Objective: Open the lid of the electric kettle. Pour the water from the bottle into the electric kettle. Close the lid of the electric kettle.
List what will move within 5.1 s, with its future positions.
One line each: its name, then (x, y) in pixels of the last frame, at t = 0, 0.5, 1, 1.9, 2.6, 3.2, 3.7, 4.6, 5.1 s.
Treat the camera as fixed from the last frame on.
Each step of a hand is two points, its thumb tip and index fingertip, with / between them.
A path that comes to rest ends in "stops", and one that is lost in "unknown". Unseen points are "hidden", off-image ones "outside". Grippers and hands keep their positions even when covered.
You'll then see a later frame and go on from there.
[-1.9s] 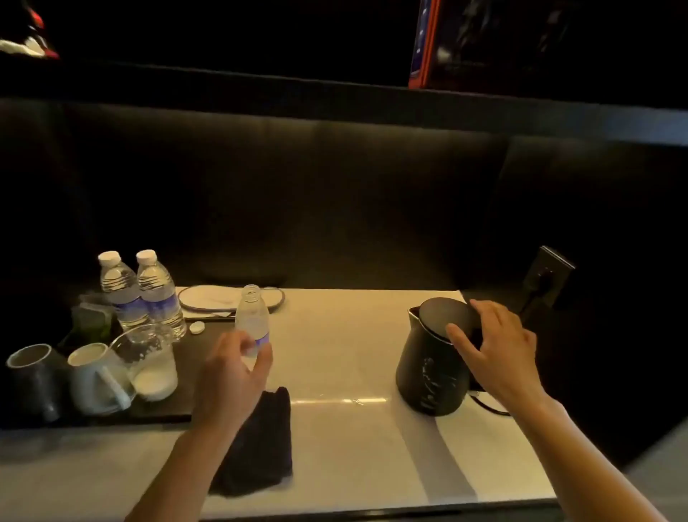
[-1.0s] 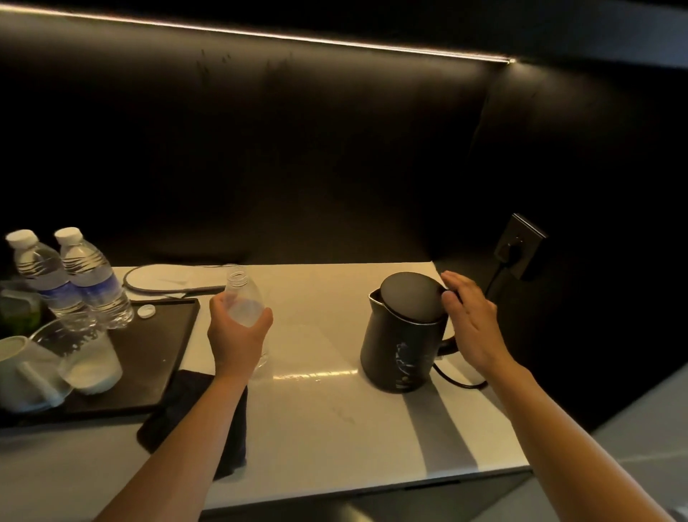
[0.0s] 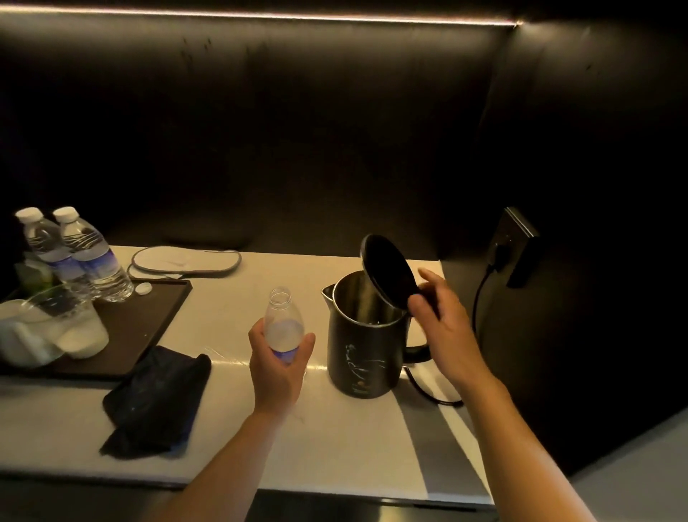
uncapped clear water bottle: (284, 339) (289, 300) (279, 280) (297, 269) (307, 264) (325, 262) (293, 268) (279, 300) (280, 301)
left hand: (315, 335)/(273, 315) (313, 304)/(290, 266) (308, 304)/(315, 266) (324, 301)/(323, 261) (335, 297)/(332, 253) (345, 296)/(342, 258) (324, 290)/(324, 253) (299, 308)/(275, 279) (287, 316)/(253, 300)
right hand: (410, 295)/(412, 273) (412, 285)/(414, 255) stops

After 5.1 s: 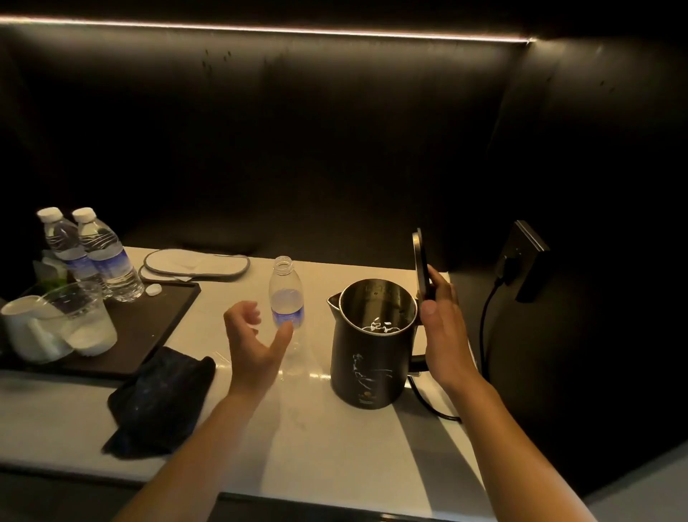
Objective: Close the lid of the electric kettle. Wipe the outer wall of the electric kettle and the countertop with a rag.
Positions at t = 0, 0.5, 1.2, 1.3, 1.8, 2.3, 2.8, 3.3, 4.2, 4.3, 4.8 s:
black rag: (159, 401) (159, 401) (159, 399) (159, 399) (271, 404) (328, 359) (318, 353) (321, 352) (323, 342) (327, 342) (328, 336)
left hand: (293, 321)/(261, 305) (341, 330)/(344, 308) (205, 384)/(197, 357) (206, 385)/(200, 356) (266, 374)/(268, 352) (343, 350)/(327, 322) (362, 350)/(340, 318) (346, 341)/(322, 319) (331, 325)/(335, 310) (327, 325)/(344, 324) (328, 318)/(344, 311)
right hand: (422, 298)/(422, 267) (375, 304)/(394, 268) (356, 313)/(390, 272) (357, 313)/(392, 273) (358, 311)/(397, 275) (360, 310)/(396, 275) (370, 307)/(397, 272) (382, 298)/(387, 270) (399, 292)/(393, 281) stops

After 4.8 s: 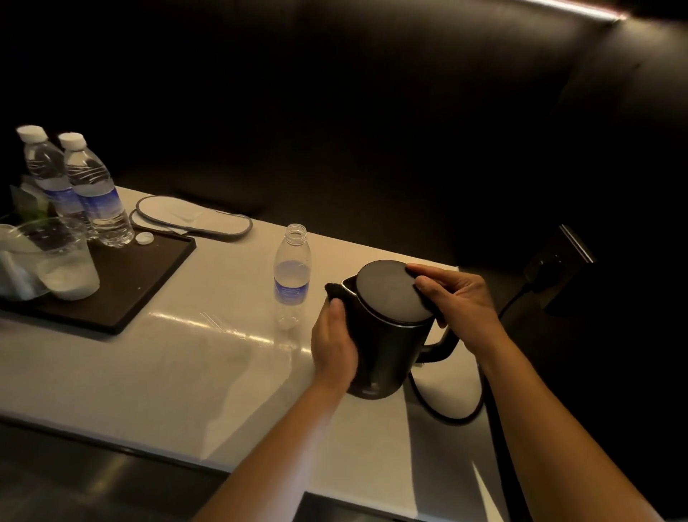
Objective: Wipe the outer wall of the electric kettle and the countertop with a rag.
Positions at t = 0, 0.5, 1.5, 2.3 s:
black rag: (341, 321) (338, 342) (319, 394) (140, 353)
left hand: (338, 299)/(354, 294) (335, 304)/(358, 311) (296, 358)/(311, 353) (188, 350)/(185, 317)
right hand: (420, 277)/(412, 266) (426, 277)/(416, 266) (430, 304)/(430, 284) (449, 287)/(437, 285)

